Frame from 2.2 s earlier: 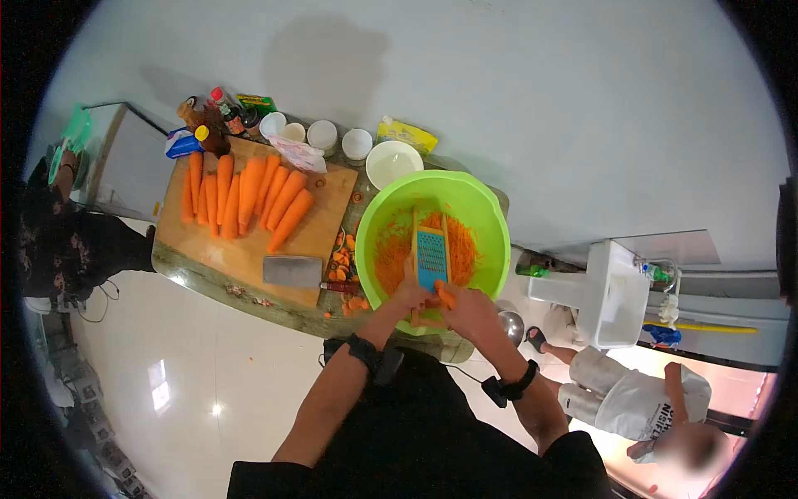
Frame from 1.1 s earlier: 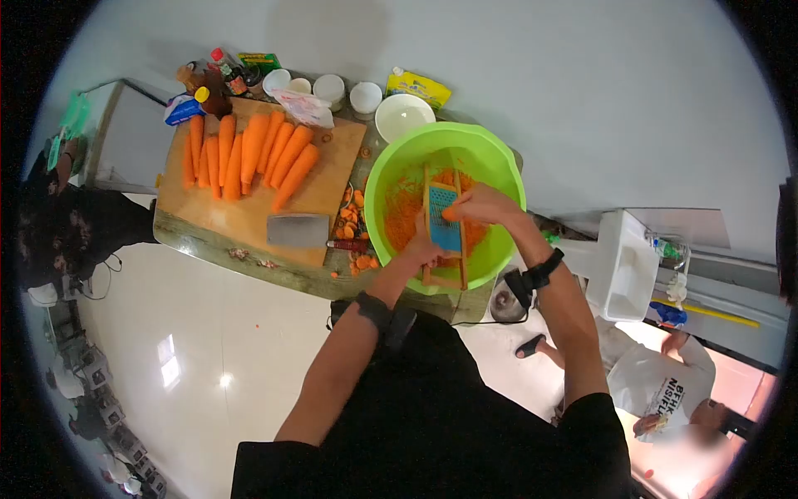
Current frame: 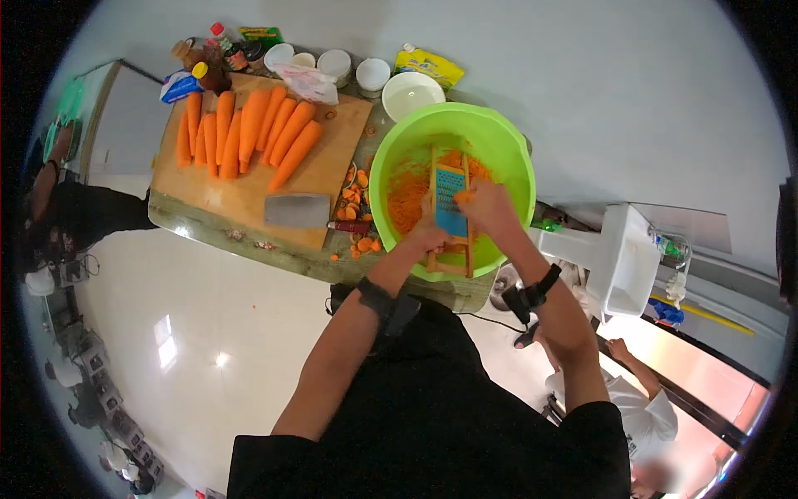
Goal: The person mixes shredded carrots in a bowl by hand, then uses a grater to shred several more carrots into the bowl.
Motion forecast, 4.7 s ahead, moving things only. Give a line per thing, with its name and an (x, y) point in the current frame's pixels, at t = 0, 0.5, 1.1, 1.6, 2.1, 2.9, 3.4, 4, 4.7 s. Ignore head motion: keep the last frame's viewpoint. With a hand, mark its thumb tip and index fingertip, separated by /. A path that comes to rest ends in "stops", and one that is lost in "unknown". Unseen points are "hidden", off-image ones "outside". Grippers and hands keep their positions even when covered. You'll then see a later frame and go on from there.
partly grated carrot: (464, 197) (457, 202) (457, 193) (461, 196) (467, 215) (471, 233) (464, 201) (462, 201) (463, 209)
right hand: (455, 199)/(471, 194) (453, 210)/(466, 203) (456, 196)/(466, 190) (460, 202)/(465, 193) (467, 216)/(471, 210) (471, 243)/(473, 236) (465, 208)/(471, 208) (460, 214)/(461, 208) (461, 216)/(462, 211)

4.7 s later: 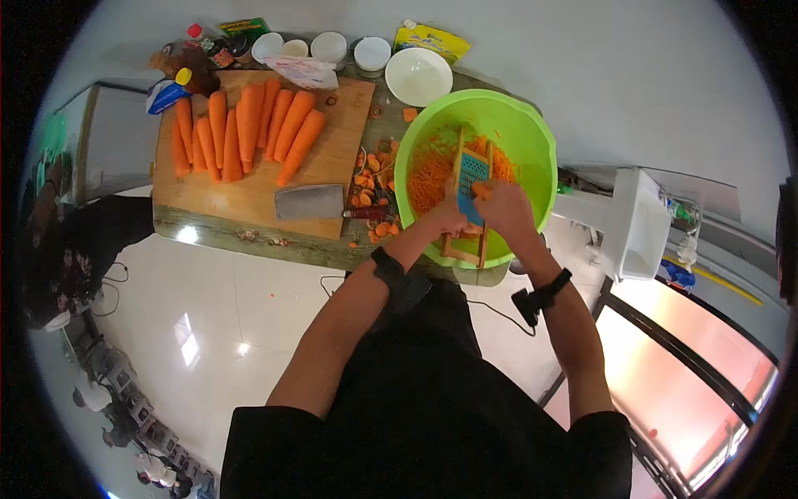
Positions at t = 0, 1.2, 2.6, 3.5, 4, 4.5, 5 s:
partly grated carrot: (481, 190) (482, 187) hidden (479, 200) (479, 203) (479, 205) (474, 218)
right hand: (481, 197)/(481, 191) (481, 180)/(486, 179) (485, 198)/(492, 193) (478, 210)/(484, 201) (476, 185)/(482, 181) (477, 211)/(478, 201) (473, 227)/(473, 221)

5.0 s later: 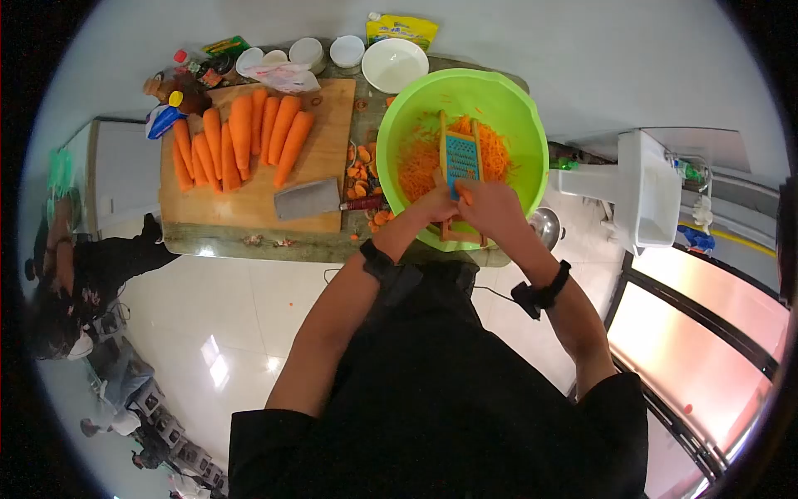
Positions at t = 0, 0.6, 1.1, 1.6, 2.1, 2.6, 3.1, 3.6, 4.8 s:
partly grated carrot: (464, 191) (468, 196) (472, 200) (475, 179) (475, 192) (474, 206) (462, 164) hidden (464, 181)
left hand: (476, 209)/(474, 199) (471, 215)/(468, 199) (470, 215)/(469, 201) (466, 205)/(465, 201) (462, 206)/(458, 202) (462, 204)/(462, 200) (457, 206)/(453, 203) (459, 204)/(453, 201) (463, 199)/(461, 200)
right hand: (464, 199)/(465, 195) (449, 135)/(461, 132) (469, 208)/(468, 194) (472, 185)/(477, 184) (457, 142)/(467, 139) (472, 213)/(479, 207) (459, 172)/(469, 172) (451, 133)/(464, 131) (461, 189)/(466, 190)

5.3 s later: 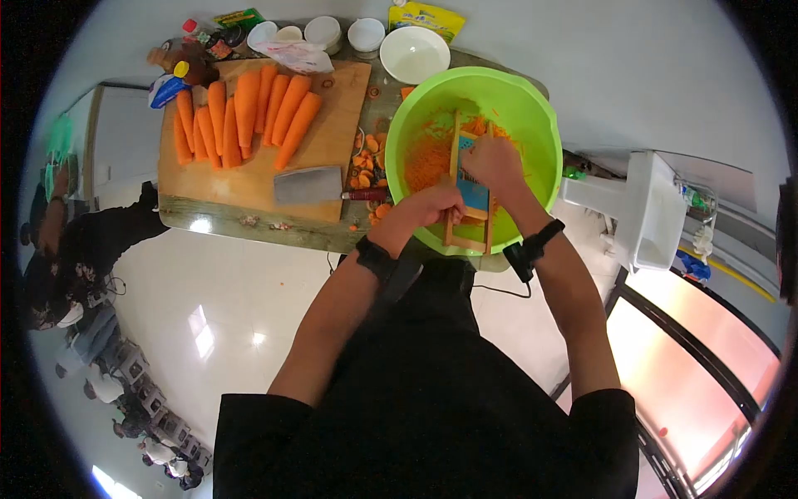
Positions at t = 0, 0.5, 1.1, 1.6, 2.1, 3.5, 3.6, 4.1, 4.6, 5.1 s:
partly grated carrot: hidden hidden (478, 205) (472, 190) hidden (480, 218) (477, 212) (470, 190) (475, 190) (480, 191)
right hand: (465, 151)/(478, 156) (470, 133)/(483, 137) (479, 212)/(483, 209) (473, 195)/(485, 193) (470, 166)/(480, 161) (477, 221)/(483, 214) (476, 216)/(484, 210) (468, 190)/(479, 189) (470, 181)/(480, 183) (464, 132)/(473, 125)

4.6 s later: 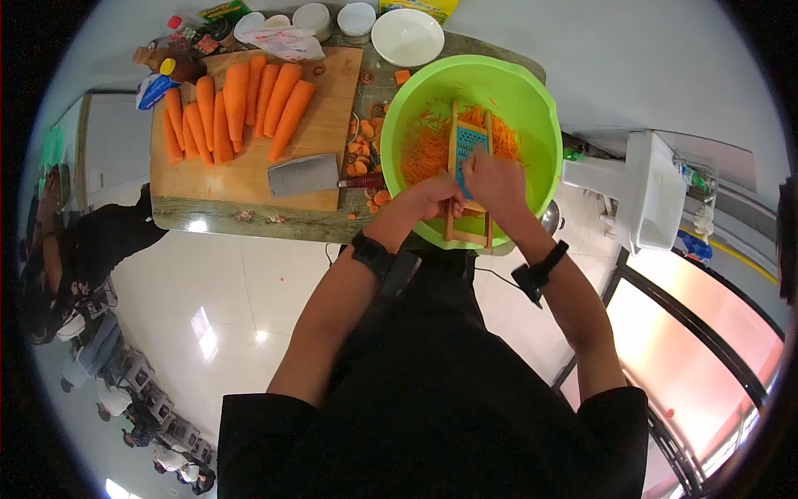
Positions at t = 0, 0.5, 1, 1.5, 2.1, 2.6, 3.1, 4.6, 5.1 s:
wooden grater with blue plate: (468, 165) (472, 169) (471, 166) (473, 165) (471, 164) (473, 172) (479, 163) (535, 123) (538, 124)
partly grated carrot: (477, 172) (482, 172) (487, 172) (484, 205) (476, 173) (494, 150) (511, 129) (597, 115) (596, 115)
pile of shredded carrot: (448, 147) (448, 147) (448, 147) (448, 147) (448, 147) (448, 147) (448, 147) (469, 163) (467, 164)
left hand: (464, 198)/(463, 195) (467, 204)/(460, 200) (465, 203)/(461, 196) (463, 202)/(467, 197) (463, 200)/(465, 196) (464, 202)/(459, 197) (470, 186)/(472, 191) (463, 163)/(468, 136) (494, 121)/(493, 120)
right hand: (472, 162)/(481, 164) (462, 113)/(471, 106) (482, 180)/(491, 165) (480, 211)/(489, 201) (471, 174)/(484, 171) (466, 121)/(481, 118) (509, 133)/(513, 134) (594, 125)/(582, 116) (593, 125)/(582, 116)

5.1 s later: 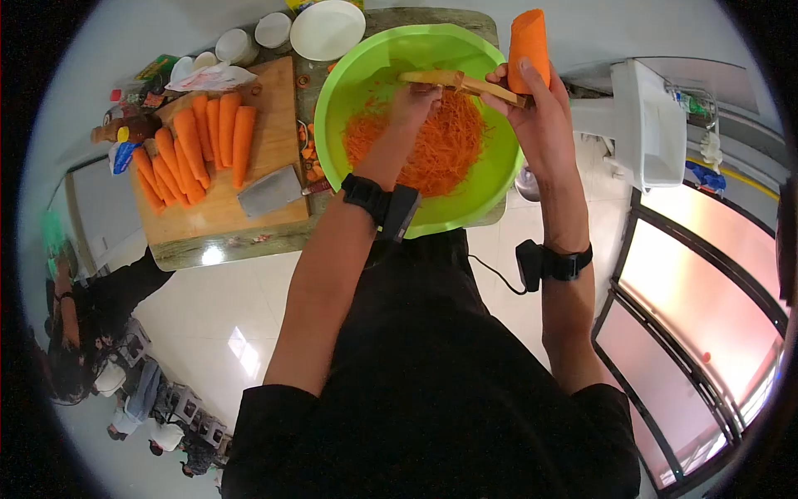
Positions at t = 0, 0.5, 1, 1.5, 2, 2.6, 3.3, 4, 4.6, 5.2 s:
wooden grater with blue plate: (459, 82) (461, 80) (464, 80) (462, 85) (469, 82) (481, 85) (485, 80) (479, 116) (421, 119) (414, 115)
partly grated carrot: (529, 50) (529, 48) (533, 50) (527, 55) (530, 52) (542, 61) (552, 60) (553, 89) (463, 152) (431, 138)
green plastic basin: (419, 130) (419, 130) (419, 130) (419, 130) (419, 130) (419, 130) (419, 130) (421, 155) (414, 106) (414, 106)
pile of shredded carrot: (419, 141) (419, 141) (419, 141) (419, 141) (419, 139) (417, 139) (418, 139) (418, 165) (398, 109) (398, 109)
left hand: (439, 87)/(439, 87) (439, 91)/(437, 92) (440, 109)/(438, 106) (462, 91)/(464, 88) (431, 163)/(437, 142) (399, 150)/(408, 120) (417, 124)/(415, 101) (403, 145)/(398, 135) (407, 136)/(407, 131) (418, 156)/(422, 152)
right hand: (527, 63)/(514, 56) (527, 59)/(515, 54) (531, 60)/(520, 55) (528, 64)/(512, 60) (529, 62)/(517, 59) (540, 68)/(528, 64) (542, 67)/(535, 64) (541, 101)/(539, 96) (452, 163)/(469, 145) (428, 147)/(444, 126)

